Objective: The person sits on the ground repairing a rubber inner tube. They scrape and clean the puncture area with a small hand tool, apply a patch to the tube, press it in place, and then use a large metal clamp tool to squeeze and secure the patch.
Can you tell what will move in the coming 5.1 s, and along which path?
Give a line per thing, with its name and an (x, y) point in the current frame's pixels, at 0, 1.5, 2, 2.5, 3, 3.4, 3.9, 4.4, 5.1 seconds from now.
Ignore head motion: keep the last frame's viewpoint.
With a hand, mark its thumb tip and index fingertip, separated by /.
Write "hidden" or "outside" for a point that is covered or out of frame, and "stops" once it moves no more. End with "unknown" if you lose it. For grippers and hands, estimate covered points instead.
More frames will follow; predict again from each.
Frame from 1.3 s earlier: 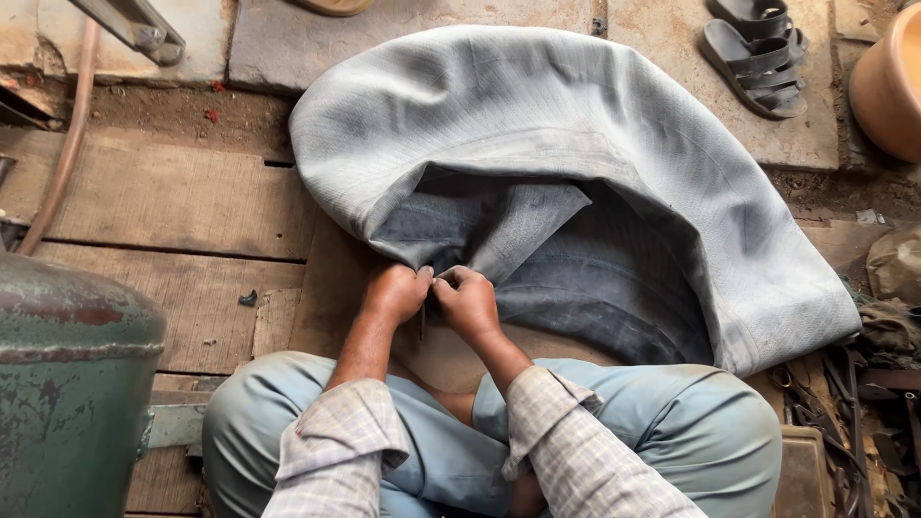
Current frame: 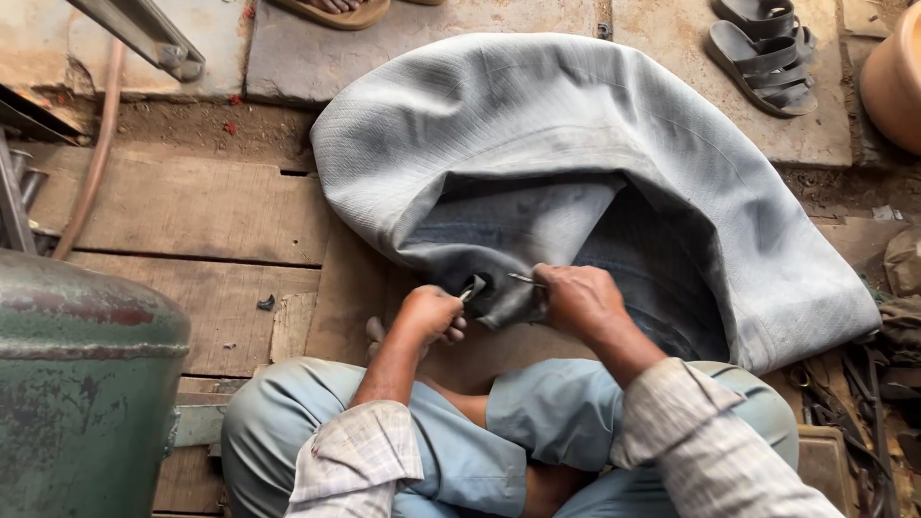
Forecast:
large gray rubber inner tube: (576, 170) (553, 165) (547, 162) (544, 167) (542, 167) stops
small screwdriver with red-brown handle: (532, 281) (481, 298) (479, 294) (480, 288) (476, 289) (476, 283) (472, 262) (479, 281) hidden
long brass valve stem: (468, 294) (426, 288) stops
left hand: (457, 307)/(462, 315) (467, 254)/(462, 257) (469, 254)/(465, 254) (467, 253)/(463, 254) (467, 251)/(461, 253) (468, 251)/(462, 254) (466, 247)/(461, 252) (460, 234)/(453, 233) (472, 242)/(449, 247)
right hand: (534, 304)/(541, 290) (478, 309)/(478, 294) (480, 307)/(480, 293) (480, 294)/(480, 281) (481, 302)/(476, 287) (474, 289)/(471, 275) (464, 261)/(468, 263) (479, 283)/(482, 278) (464, 284)/(468, 274)

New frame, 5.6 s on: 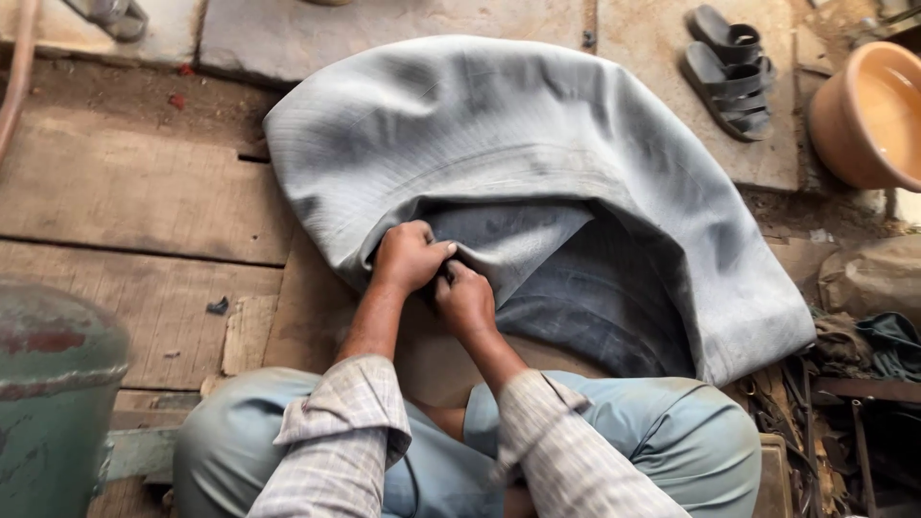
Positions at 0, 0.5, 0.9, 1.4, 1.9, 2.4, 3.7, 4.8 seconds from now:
large gray rubber inner tube: (527, 176) (523, 174) (523, 173) (524, 172) (527, 175) (533, 178) (544, 181) (552, 189)
small screwdriver with red-brown handle: hidden (452, 304) (452, 317) (454, 303) (452, 299) (452, 286) (463, 273) (456, 306)
left hand: (453, 247)/(429, 256) (460, 257)/(433, 258) (460, 250)/(435, 250) (460, 251)/(432, 255) (459, 250)/(433, 254) (458, 242)/(430, 254) (442, 299)/(439, 311) (414, 273)/(375, 297)
right hand: (441, 271)/(445, 272) (451, 314)/(451, 305) (456, 336)/(457, 323) (454, 314)/(456, 303) (452, 309)/(451, 297) (444, 287)/(447, 281) (454, 287)/(459, 274) (464, 317)/(471, 304)

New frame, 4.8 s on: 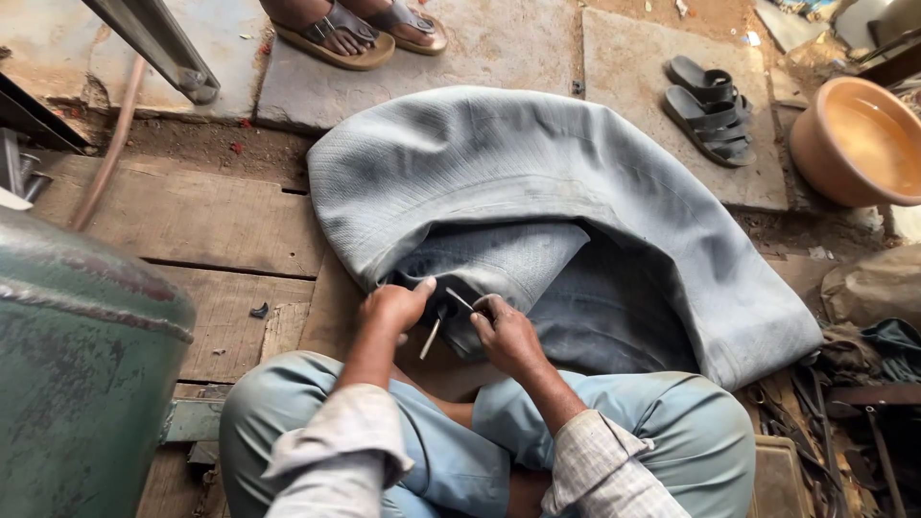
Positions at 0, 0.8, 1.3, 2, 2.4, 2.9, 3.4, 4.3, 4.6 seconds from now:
large gray rubber inner tube: (544, 209) (542, 205) (524, 198) (508, 200) (502, 198) (514, 202) (525, 203) (511, 201) (521, 199)
small screwdriver with red-brown handle: (468, 307) (487, 281) (523, 289) (572, 301) stops
long brass valve stem: (432, 335) (432, 335) (432, 335) (449, 300) (441, 299) (436, 304) (442, 317) (447, 304) (448, 299)
left hand: (432, 283)/(399, 308) (415, 265)/(364, 294) (404, 238)/(396, 248) (432, 250)/(402, 281) (430, 252)/(412, 288) (421, 253)/(397, 285) (418, 261)/(395, 288) (427, 261)/(415, 298) (420, 252)/(409, 294)
right hand: (475, 316)/(480, 306) (484, 283)/(478, 283) (542, 274)/(558, 277) (462, 312)/(464, 307) (443, 306)/(455, 309) (435, 294)/(434, 314) (448, 302)/(434, 317) (439, 281)/(446, 277) (446, 278)/(431, 298)

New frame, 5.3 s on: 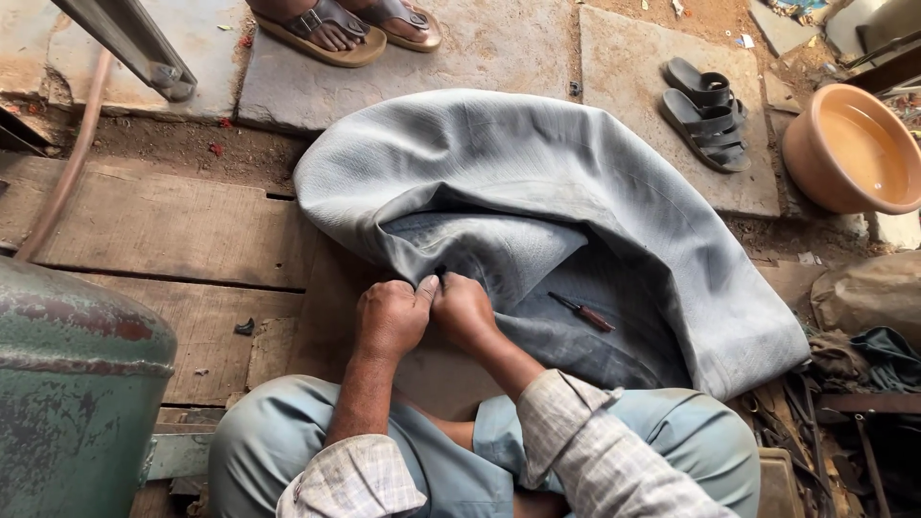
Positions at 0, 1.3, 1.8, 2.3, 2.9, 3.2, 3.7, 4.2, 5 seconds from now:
long brass valve stem: hidden hidden (439, 293) (454, 337) hidden hidden hidden hidden hidden
left hand: (434, 277)/(418, 312) (424, 264)/(412, 295) (416, 267)/(404, 305) (465, 298)/(449, 284) (474, 297)/(442, 299) (474, 277)/(439, 296) (470, 263)/(439, 284) (464, 269)/(435, 286) (466, 262)/(438, 275)
right hand: (434, 283)/(440, 294) (425, 267)/(433, 281) (440, 310)/(449, 301) (468, 351)/(467, 350) (463, 353)/(461, 346) (462, 337)/(464, 333) (436, 290)/(429, 296) (452, 337)/(451, 327) (431, 307)/(438, 314)

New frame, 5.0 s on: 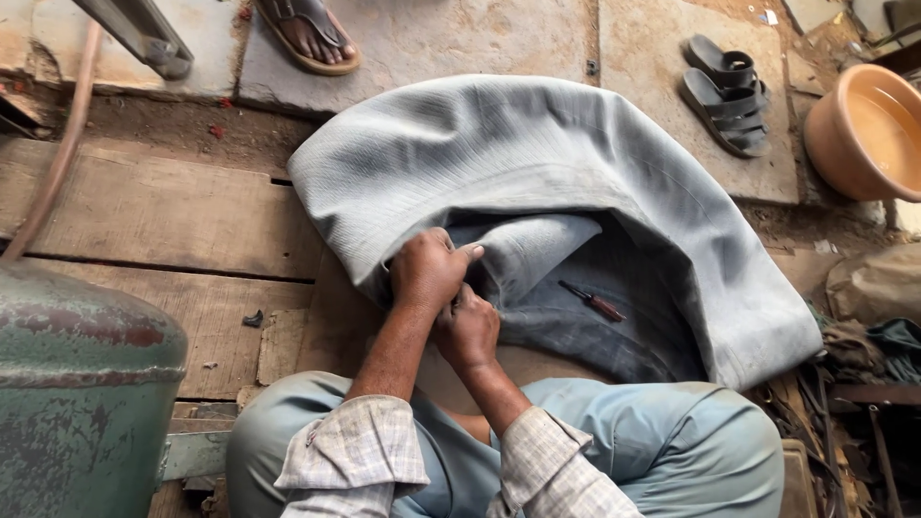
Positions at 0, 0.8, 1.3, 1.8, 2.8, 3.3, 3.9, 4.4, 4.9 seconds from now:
large gray rubber inner tube: (547, 190) (550, 199) (555, 194) (561, 196) (568, 200) (576, 204) (569, 205) (559, 208) (555, 206)
long brass valve stem: hidden hidden (487, 326) (477, 341) (468, 349) (478, 341) (454, 345) (471, 291) (471, 273)
left hand: (482, 250)/(453, 263) (486, 256)/(457, 273) (481, 304)/(456, 282) (434, 303)/(437, 299) (453, 288)/(439, 286) (437, 308)/(408, 309) (435, 279)/(428, 280) (436, 272)/(435, 282) (433, 278)/(430, 313)
right hand: (444, 295)/(451, 302) (442, 317)/(452, 316) (475, 325)/(484, 342) (478, 348)/(485, 353) (475, 361)/(466, 378) (487, 331)/(487, 364) (489, 329)/(478, 310) (478, 267)/(466, 280) (516, 242)/(508, 264)

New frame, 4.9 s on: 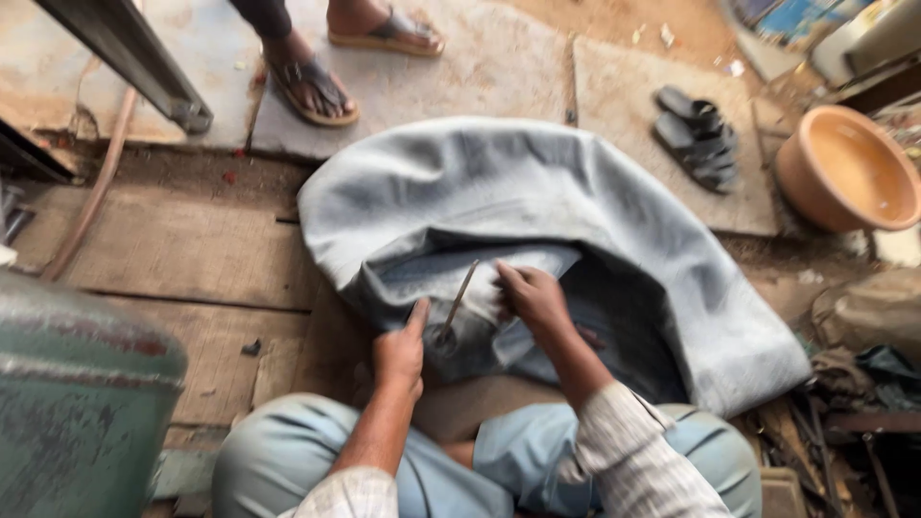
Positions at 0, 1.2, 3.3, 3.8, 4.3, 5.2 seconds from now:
large gray rubber inner tube: (535, 230) (552, 236) (573, 242) (575, 241) (561, 236) (526, 221)
left hand: (426, 302)/(426, 337) (428, 297)/(428, 321) (437, 294)/(420, 321) (418, 290)/(406, 309) unknown
right hand: (499, 264)/(495, 286) (850, 405)/(827, 388) outside/(889, 516) outside (762, 486)/(766, 468) (474, 300)/(443, 276)

